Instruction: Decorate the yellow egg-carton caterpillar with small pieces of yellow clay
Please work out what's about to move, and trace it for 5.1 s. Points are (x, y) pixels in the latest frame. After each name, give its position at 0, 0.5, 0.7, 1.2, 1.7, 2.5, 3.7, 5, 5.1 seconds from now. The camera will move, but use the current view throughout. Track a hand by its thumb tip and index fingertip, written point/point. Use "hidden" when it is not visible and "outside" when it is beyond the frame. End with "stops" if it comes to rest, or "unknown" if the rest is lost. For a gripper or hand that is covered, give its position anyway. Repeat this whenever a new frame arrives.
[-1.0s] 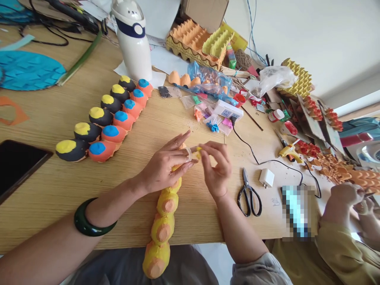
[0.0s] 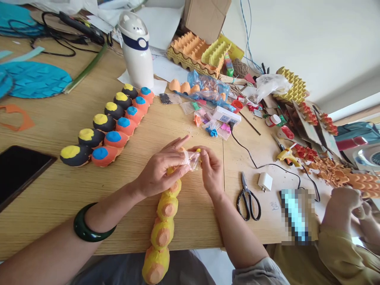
small clear plastic bag: (192, 160) (191, 153) (188, 152) (183, 149) (185, 150) (189, 150) (177, 150) stops
small lump of yellow clay: (199, 150) (216, 145) (213, 147) (207, 147) (200, 150) (210, 150) (196, 154) (190, 154) (206, 151)
left hand: (189, 166)/(192, 172) (186, 158)/(193, 162) (185, 154)/(193, 153) (187, 151)/(191, 150) (188, 152)/(195, 148) (190, 154)/(198, 147) (188, 154)/(186, 151) (192, 158)/(192, 151) (191, 156)/(191, 151)
right hand: (209, 146)/(201, 148) (213, 150)/(207, 142) (210, 150)/(203, 141) (212, 148)/(204, 143) (205, 155)/(201, 143) (207, 157)/(205, 143) (198, 156)/(197, 148) (196, 156)/(192, 152) (198, 156)/(195, 151)

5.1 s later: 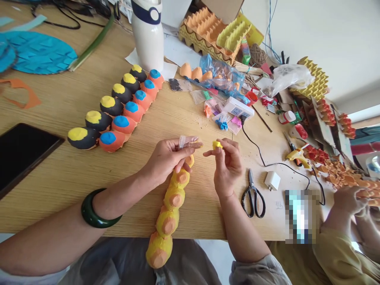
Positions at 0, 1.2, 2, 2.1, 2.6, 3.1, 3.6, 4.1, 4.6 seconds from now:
small clear plastic bag: (189, 142) (190, 143) (185, 138) (185, 138) (196, 145) (196, 151) (199, 145) (195, 145) (197, 148)
small lump of yellow clay: (217, 145) (202, 158) (211, 143) (216, 145) (219, 146) (202, 148) (236, 139) (230, 145) (215, 147)
left hand: (202, 149)/(201, 143) (202, 148)/(197, 146) (195, 138)/(195, 139) (196, 139)/(196, 140) (202, 156)/(210, 149) (200, 160)/(208, 161) (203, 155)/(212, 152) (200, 142)/(205, 144) (201, 151)/(205, 153)
right hand: (208, 149)/(206, 144) (201, 146)/(199, 152) (209, 147)/(212, 138) (213, 149)/(216, 139) (219, 151)/(225, 139) (213, 152)/(211, 140) (235, 140)/(230, 134) (219, 151)/(219, 136) (207, 153)/(203, 140)

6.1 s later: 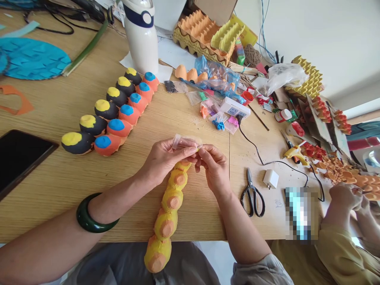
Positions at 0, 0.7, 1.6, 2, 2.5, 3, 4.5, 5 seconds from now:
small lump of yellow clay: hidden hidden (203, 150) (208, 150) (213, 151) (206, 152) (212, 147) (207, 147)
left hand: (199, 147)/(196, 147) (193, 139)/(194, 143) (193, 145)/(192, 144) (193, 143)/(191, 146) (201, 147)/(197, 145) (202, 149)/(200, 148) (185, 138)/(180, 149) (189, 137)/(186, 150)
right hand: (200, 149)/(197, 152) (207, 143)/(205, 144) (203, 148)/(201, 147) (202, 151)/(204, 146) (203, 153)/(202, 147) (202, 154)/(200, 149) (212, 152)/(211, 145) (209, 155)/(211, 141)

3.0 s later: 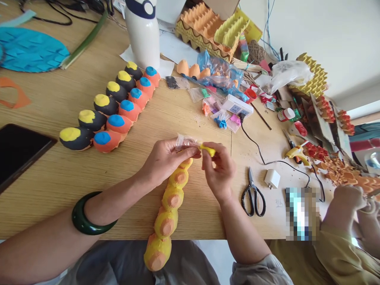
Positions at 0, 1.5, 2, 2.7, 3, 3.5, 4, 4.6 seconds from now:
small clear plastic bag: (188, 143) (192, 145) (194, 146) (191, 138) (191, 133) (194, 137) (196, 141) (193, 137)
small lump of yellow clay: (208, 150) (216, 146) (211, 146) (226, 140) (220, 139) (225, 142) (225, 139) (190, 146)
left hand: (206, 147)/(203, 146) (187, 136)/(182, 147) (192, 135)/(189, 149) (183, 131)/(197, 131) (188, 138)/(201, 126) (185, 136)/(201, 131) (188, 134)/(206, 134) (182, 133)/(204, 129)
right hand: (205, 152)/(203, 148) (215, 150)/(214, 143) (212, 154)/(215, 140) (216, 149)/(222, 134) (216, 148)/(221, 133) (214, 149)/(218, 136) (219, 146)/(218, 134) (200, 154)/(195, 145)

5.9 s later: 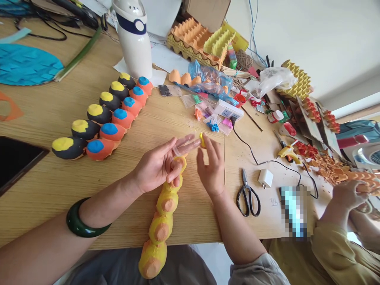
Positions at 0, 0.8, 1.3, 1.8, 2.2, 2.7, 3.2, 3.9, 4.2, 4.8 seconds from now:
small clear plastic bag: (185, 146) (190, 148) (193, 154) (193, 150) (191, 150) (191, 148) (209, 140) (198, 153) (196, 152) (193, 152)
small lump of yellow clay: (202, 140) (212, 143) (210, 148) (223, 143) (210, 148) (213, 147) (216, 146) (214, 155) (213, 142) (202, 142)
left hand: (175, 137)/(195, 132) (196, 171)/(205, 137) (199, 180)/(210, 145) (198, 180)/(209, 142) (196, 175)/(207, 143) (190, 160)/(204, 146) (188, 153)/(197, 139) (170, 133)/(180, 127) (174, 139)/(183, 130) (178, 141)/(189, 136)
right hand: (207, 148)/(207, 132) (217, 139)/(214, 135) (217, 143)/(217, 146) (228, 139)/(223, 143) (214, 142)/(207, 140) (198, 144)/(196, 148) (215, 138)/(213, 143) (203, 145)/(205, 149) (209, 144)/(208, 135) (202, 144)/(202, 134)

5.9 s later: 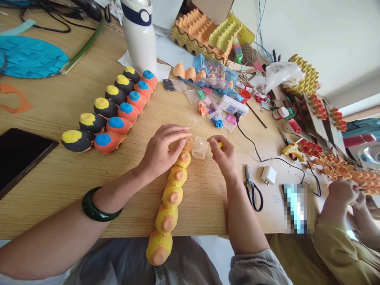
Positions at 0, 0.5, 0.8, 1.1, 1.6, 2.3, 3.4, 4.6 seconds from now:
small clear plastic bag: (200, 148) (219, 132) (202, 141) (194, 145) (192, 137) (185, 140) (197, 149) (189, 148)
small lump of yellow clay: (220, 145) (222, 145) hidden hidden hidden (207, 151) (208, 152) (214, 153)
left hand: (185, 138)/(194, 135) (188, 139)/(196, 131) (198, 144)/(195, 124) (191, 136)/(189, 132) (191, 134)/(188, 124) (194, 141)/(190, 132) (197, 142)/(192, 146) (183, 132)/(182, 141)
right hand: (210, 140)/(209, 142) (219, 137)/(220, 142) (205, 145)/(205, 150) (198, 147)/(199, 151) (202, 142)/(207, 152) (192, 148)/(197, 150) (198, 143)/(196, 150) (200, 145)/(203, 157)

